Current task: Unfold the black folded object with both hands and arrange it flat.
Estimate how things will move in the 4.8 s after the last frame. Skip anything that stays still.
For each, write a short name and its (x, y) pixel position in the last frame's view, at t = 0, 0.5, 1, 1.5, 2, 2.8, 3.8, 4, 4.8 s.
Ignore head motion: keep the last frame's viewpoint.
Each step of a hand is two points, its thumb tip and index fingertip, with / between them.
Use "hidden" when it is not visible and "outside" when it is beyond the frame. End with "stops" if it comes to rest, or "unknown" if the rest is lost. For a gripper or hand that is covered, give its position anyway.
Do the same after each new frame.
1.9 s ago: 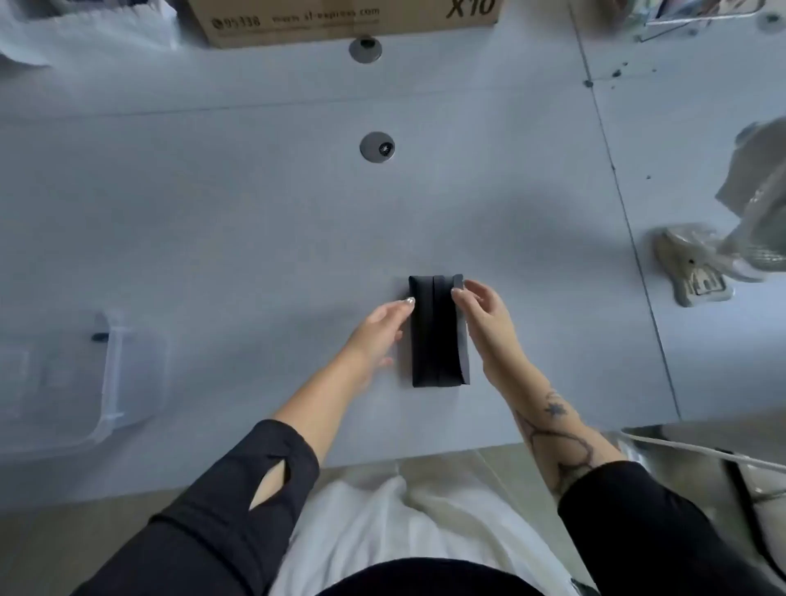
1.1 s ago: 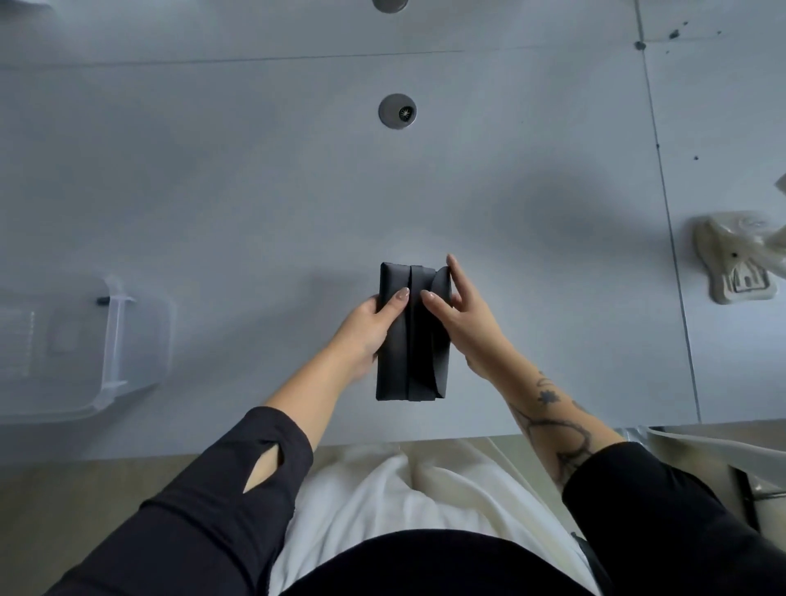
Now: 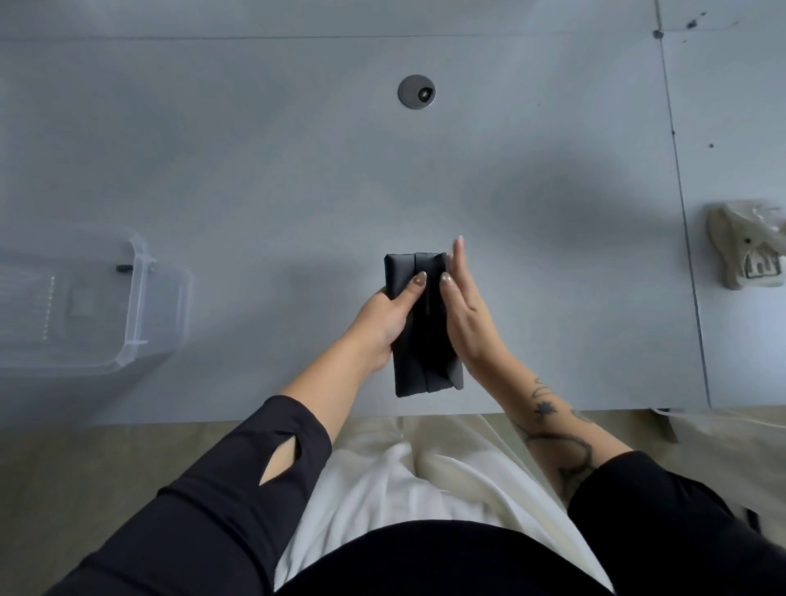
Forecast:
black leather pouch: (422, 324) (422, 326) (429, 317) (415, 307) (410, 312) (421, 326) (417, 333) (411, 303) (416, 307)
left hand: (427, 274)/(433, 285) (423, 273)/(422, 289) (438, 278)/(441, 285) (416, 268)/(421, 284) (412, 270)/(417, 288) (432, 286)/(430, 297) (425, 284)/(433, 311) (409, 258)/(415, 280) (376, 283)/(377, 284)
right hand: (438, 280)/(451, 242) (435, 319)/(423, 305) (452, 288)/(462, 257) (437, 337)/(426, 321) (435, 333)/(443, 285) (445, 288)/(432, 277) (418, 304)/(425, 275) (446, 293)/(455, 265) (462, 274)/(457, 289)

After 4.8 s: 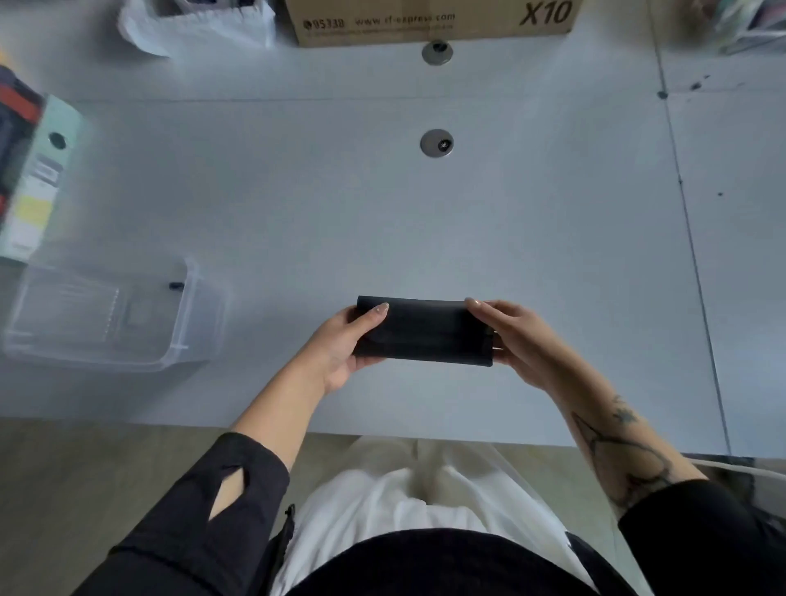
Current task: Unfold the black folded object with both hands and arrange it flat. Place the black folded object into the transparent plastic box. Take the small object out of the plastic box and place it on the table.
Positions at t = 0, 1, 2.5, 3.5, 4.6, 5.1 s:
black leather pouch: (425, 331) (236, 310) (156, 328) (156, 328) (157, 320) (170, 324)
left hand: (387, 305)/(389, 307) (145, 280)/(170, 289) (1, 313)/(57, 320) (51, 264)/(64, 259) unknown
right hand: (465, 300)/(460, 314) (257, 296)/(250, 299) (204, 327)/(218, 333) (141, 267)/(135, 253) (183, 313)/(167, 309) (200, 313)/(215, 307)

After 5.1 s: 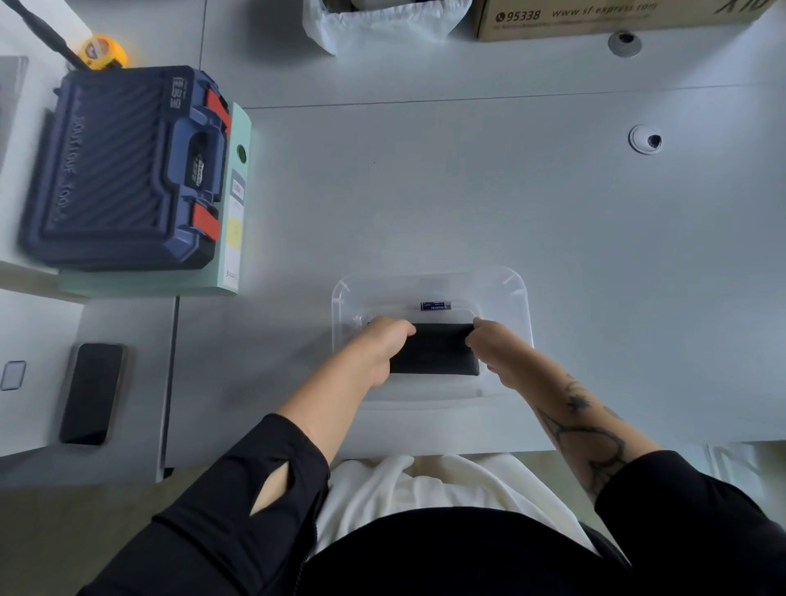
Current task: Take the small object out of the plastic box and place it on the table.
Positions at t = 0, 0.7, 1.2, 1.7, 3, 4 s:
small dark blue battery: (436, 306) (436, 306) (433, 307) (420, 297) (635, 324) (547, 325)
left hand: (412, 332)/(400, 325) (419, 307)/(426, 299) (413, 321)/(417, 311) (427, 309)/(410, 288) (646, 298)/(661, 292) (541, 314)/(540, 312)
right hand: (474, 335)/(465, 326) (474, 319)/(453, 313) (458, 312)/(452, 305) (436, 299)/(423, 311) (651, 306)/(643, 305) (560, 315)/(553, 310)

